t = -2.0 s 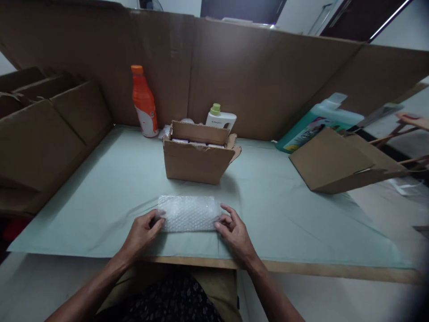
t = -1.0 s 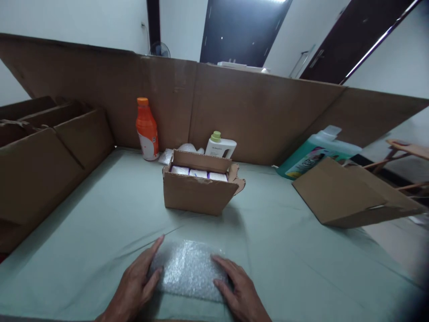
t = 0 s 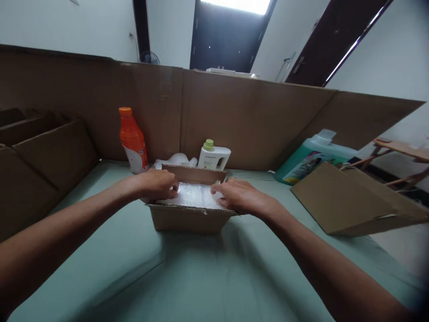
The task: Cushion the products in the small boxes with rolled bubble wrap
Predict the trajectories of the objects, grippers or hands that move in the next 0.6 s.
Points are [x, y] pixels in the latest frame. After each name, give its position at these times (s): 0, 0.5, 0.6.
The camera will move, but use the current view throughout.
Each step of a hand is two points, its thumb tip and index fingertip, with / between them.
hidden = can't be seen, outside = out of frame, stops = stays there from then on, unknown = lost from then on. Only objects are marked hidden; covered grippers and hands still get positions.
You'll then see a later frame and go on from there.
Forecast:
left hand: [171, 193]/[174, 193] [166, 171]/[168, 170] [151, 176]/[154, 162]
right hand: [224, 198]/[215, 196] [237, 176]/[235, 186] [253, 182]/[246, 187]

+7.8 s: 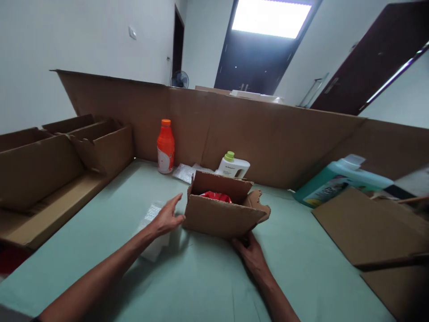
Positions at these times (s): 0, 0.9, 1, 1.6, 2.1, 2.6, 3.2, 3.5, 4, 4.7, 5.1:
small cardboard box with red packets: [222, 208] [217, 210] [218, 209] [213, 208] [213, 208] [213, 208] [213, 208] [213, 208] [212, 206] [207, 190] [207, 190]
bubble wrap strip: [154, 234] [154, 234] [154, 234] [146, 240] [159, 268] [177, 314] [225, 284] [243, 293] stops
bubble wrap strip: [153, 221] [153, 221] [153, 221] [153, 221] [153, 221] [153, 221] [153, 221] [155, 233] [158, 237] [155, 298] outside
left hand: [181, 216]/[183, 196] [181, 224]/[182, 208] [169, 221]/[169, 202] [138, 235]/[141, 224] [151, 269]/[151, 232] [184, 295]/[185, 265] [145, 256]/[146, 242] [141, 235]/[141, 234] [145, 240]/[144, 229] [150, 262]/[155, 255] [136, 309]/[148, 283]
right hand: [232, 236]/[235, 227] [230, 239]/[229, 238] [233, 242]/[232, 239] [168, 242]/[160, 235] [195, 257]/[194, 260] [234, 298]/[237, 279] [253, 259]/[252, 254] [264, 280]/[271, 266] [201, 241]/[197, 231] [176, 245]/[173, 231] [177, 270]/[175, 249]

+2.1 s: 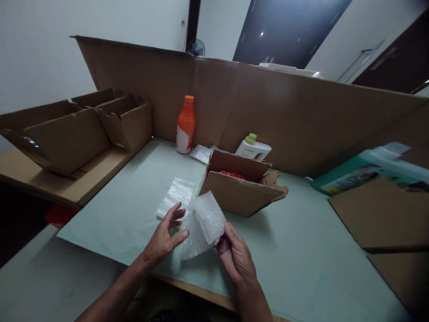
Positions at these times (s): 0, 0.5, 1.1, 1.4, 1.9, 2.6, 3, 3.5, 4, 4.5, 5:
small cardboard box with red packets: [237, 186] [237, 186] [237, 186] [237, 186] [236, 185] [230, 170] stops
bubble wrap strip: [204, 224] [212, 262] [250, 246] [272, 252] [272, 252] [272, 252] [272, 252] [272, 252] [272, 247] [272, 317] [271, 316]
bubble wrap strip: [176, 199] [176, 199] [176, 199] [179, 205] [182, 208] [190, 250] [192, 269] [208, 239] [208, 211] stops
left hand: [184, 229]/[179, 203] [210, 252]/[207, 232] [174, 221]/[172, 211] [168, 205]/[167, 205] [172, 209]/[170, 201] [186, 224]/[187, 220] [181, 253]/[185, 239] [201, 253]/[187, 224] [192, 253]/[190, 241] [243, 280]/[225, 251] [234, 314]/[232, 308]
right hand: [224, 223]/[221, 227] [254, 259]/[255, 247] [271, 233]/[269, 229] [282, 249]/[289, 239] [221, 214]/[217, 206] [205, 214]/[198, 204] [207, 232]/[200, 218] [220, 204]/[220, 191] [245, 268]/[240, 257] outside/[257, 316] [254, 251]/[253, 250]

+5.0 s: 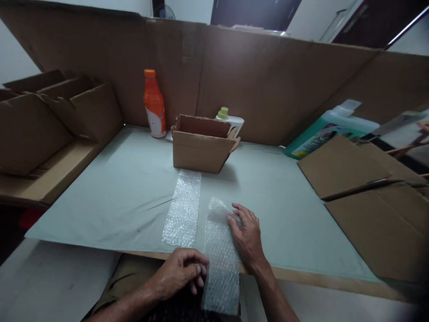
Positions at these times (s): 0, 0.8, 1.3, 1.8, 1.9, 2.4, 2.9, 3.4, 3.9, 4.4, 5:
bubble wrap strip: [222, 257] [162, 236] [160, 236] [163, 235] [164, 236] [169, 222] [178, 219] [178, 216] [178, 219] [177, 221] [175, 214]
bubble wrap strip: [184, 208] [184, 208] [184, 208] [184, 208] [184, 208] [184, 208] [184, 208] [184, 208] [184, 208] [184, 208] [183, 200]
left hand: [206, 266]/[208, 262] [178, 241]/[178, 220] [169, 244]/[174, 227] [169, 246]/[174, 234] [167, 249]/[173, 235] [158, 243]/[165, 226] [171, 223]/[171, 223] [171, 222]/[175, 210] [169, 226]/[171, 209] [169, 225]/[169, 208] [163, 246]/[174, 217]
right hand: [228, 214]/[227, 214] [203, 199]/[210, 189] [192, 198]/[191, 186] [205, 237]/[192, 225] [205, 249]/[188, 235] [190, 236]/[182, 237] [194, 230]/[194, 236] [188, 250]/[181, 241] [187, 247]/[182, 241] [186, 242]/[180, 241] [188, 232]/[186, 237]

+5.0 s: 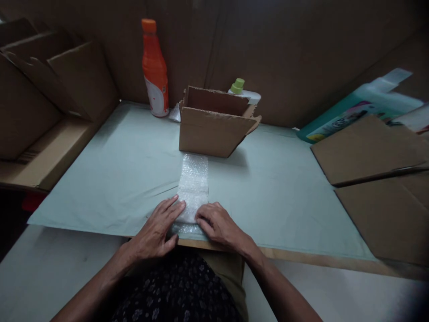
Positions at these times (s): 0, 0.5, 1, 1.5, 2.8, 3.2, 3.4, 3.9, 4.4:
bubble wrap strip: [192, 207] [193, 209] [192, 207] [194, 204] [194, 201] [197, 196] [195, 190] [200, 203] [234, 199]
bubble wrap strip: [194, 187] [194, 189] [194, 186] [195, 187] [194, 194] [198, 194] [195, 191] [199, 204] [233, 200]
left hand: [174, 232]/[186, 205] [177, 232]/[188, 207] [180, 211]/[189, 195] [183, 213]/[184, 189] [186, 209]/[192, 193] [190, 193]/[190, 181] [186, 197]/[180, 182] [197, 202]/[196, 193] [211, 126]/[220, 111]
right hand: [199, 219]/[197, 224] [198, 227]/[194, 229] [201, 232]/[195, 214] [201, 211]/[197, 200] [201, 210]/[197, 202] [198, 209]/[197, 198] [201, 202]/[197, 192] [208, 210]/[202, 199] [243, 200]/[236, 199]

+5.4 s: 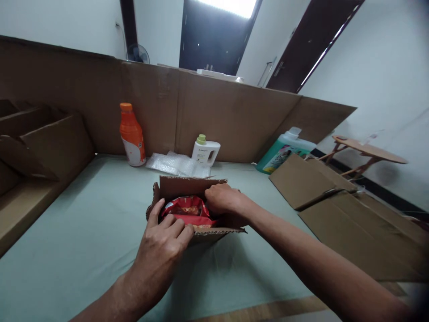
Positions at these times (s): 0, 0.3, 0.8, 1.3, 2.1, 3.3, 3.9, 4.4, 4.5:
small cardboard box with red packets: [194, 215] [193, 212] [188, 213] [180, 206] hidden [284, 184] stops
bubble wrap strip: [213, 212] [213, 204] [216, 204] [213, 197] hidden [306, 190] [309, 189] [303, 186] [303, 186]
bubble wrap strip: [213, 212] [213, 204] [216, 204] [213, 197] hidden [306, 190] [309, 189] [303, 186] [303, 186]
left hand: [185, 227]/[189, 233] [182, 227]/[194, 218] [174, 231]/[161, 216] [155, 238]/[141, 223] [160, 249]/[153, 242] [233, 239]/[237, 231] stops
right hand: [210, 204]/[209, 206] [217, 199]/[215, 192] [212, 234]/[215, 217] [204, 230]/[210, 208] unknown

